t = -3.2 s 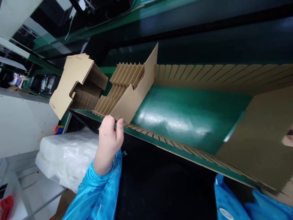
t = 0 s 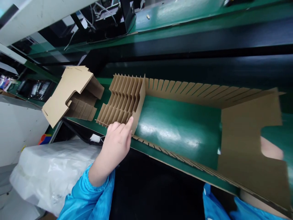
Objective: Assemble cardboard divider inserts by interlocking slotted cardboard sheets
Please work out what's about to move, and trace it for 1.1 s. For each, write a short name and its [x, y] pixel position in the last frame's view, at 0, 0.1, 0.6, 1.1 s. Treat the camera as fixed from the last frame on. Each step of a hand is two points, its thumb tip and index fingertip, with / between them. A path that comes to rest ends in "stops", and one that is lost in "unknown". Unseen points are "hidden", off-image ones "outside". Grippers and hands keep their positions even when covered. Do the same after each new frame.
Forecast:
slotted cardboard divider assembly: hidden hidden [183, 120] [177, 113]
left hand: [129, 130]/[134, 117] [128, 131]/[135, 120] [109, 120]/[109, 111] [116, 125]/[113, 114]

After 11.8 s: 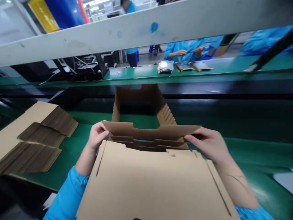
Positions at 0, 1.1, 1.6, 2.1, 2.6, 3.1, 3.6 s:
slotted cardboard divider assembly: [142, 119] [140, 123] [141, 123] [136, 110] stops
notched cardboard sheet: [149, 133] [142, 138] [142, 138] hidden hidden hidden hidden
notched cardboard sheet: [153, 186] [153, 186] [153, 186] [143, 160] [142, 160] [151, 123] [148, 122]
left hand: [109, 132]/[105, 133] [104, 135]/[107, 130] [96, 152]/[109, 138] [100, 125]/[105, 126] [107, 132]/[106, 130] [108, 128]/[108, 128] [109, 129]/[107, 129]
right hand: [182, 135]/[185, 137] [183, 138]/[178, 135] [214, 168]/[182, 141] [185, 129]/[185, 128] [181, 134]/[184, 134] [178, 133]/[184, 131] [176, 136]/[179, 134]

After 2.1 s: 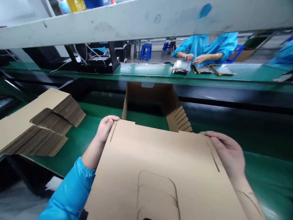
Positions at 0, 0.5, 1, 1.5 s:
notched cardboard sheet: [160, 162] [158, 162] [172, 124] [167, 122]
left hand: [113, 118]/[116, 121] [118, 126]/[116, 125] [120, 123]/[118, 123] [120, 124]/[117, 123]
right hand: [205, 135]/[203, 135] [200, 141]/[201, 140] [195, 139]/[200, 137] [191, 141]/[194, 139]

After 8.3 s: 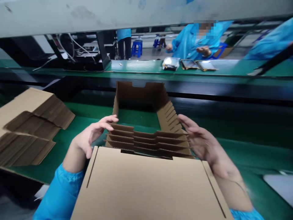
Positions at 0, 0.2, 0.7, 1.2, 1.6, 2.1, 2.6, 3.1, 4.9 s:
notched cardboard sheet: [149, 189] [149, 189] [147, 146] [148, 140] [151, 113] [148, 123] [146, 129] [144, 130] hidden
notched cardboard sheet: hidden hidden [148, 192] [148, 192] [148, 192] [148, 192] [148, 192] [148, 192] [154, 134]
left hand: [88, 161]/[112, 131] [90, 157]/[110, 131] [104, 120]/[105, 120] [108, 127]/[106, 125] [109, 118]/[106, 118] [110, 119]/[107, 120] [110, 126]/[113, 120] [88, 156]/[111, 114] [104, 122]/[106, 124]
right hand: [220, 175]/[182, 132] [223, 182]/[184, 135] [186, 125]/[182, 130] [183, 130]/[181, 131] [180, 129]/[181, 129] [178, 131]/[180, 131] [178, 134]/[177, 129] [205, 165]/[185, 131] [189, 130]/[190, 130]

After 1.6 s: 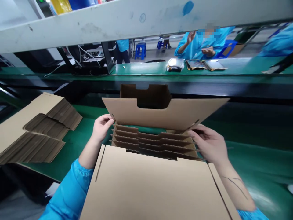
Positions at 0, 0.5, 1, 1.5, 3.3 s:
notched cardboard sheet: [156, 114] [153, 125] [151, 130] [148, 131] hidden
notched cardboard sheet: [153, 186] [153, 186] [153, 186] [153, 186] [159, 135]
left hand: [114, 120]/[112, 120] [115, 121]/[113, 122] [115, 127]/[118, 122] [96, 155]/[117, 115] [110, 123]/[112, 125]
right hand: [186, 131]/[187, 131] [184, 132]/[186, 133] [185, 136]/[183, 130] [213, 168]/[191, 133] [195, 132]/[196, 131]

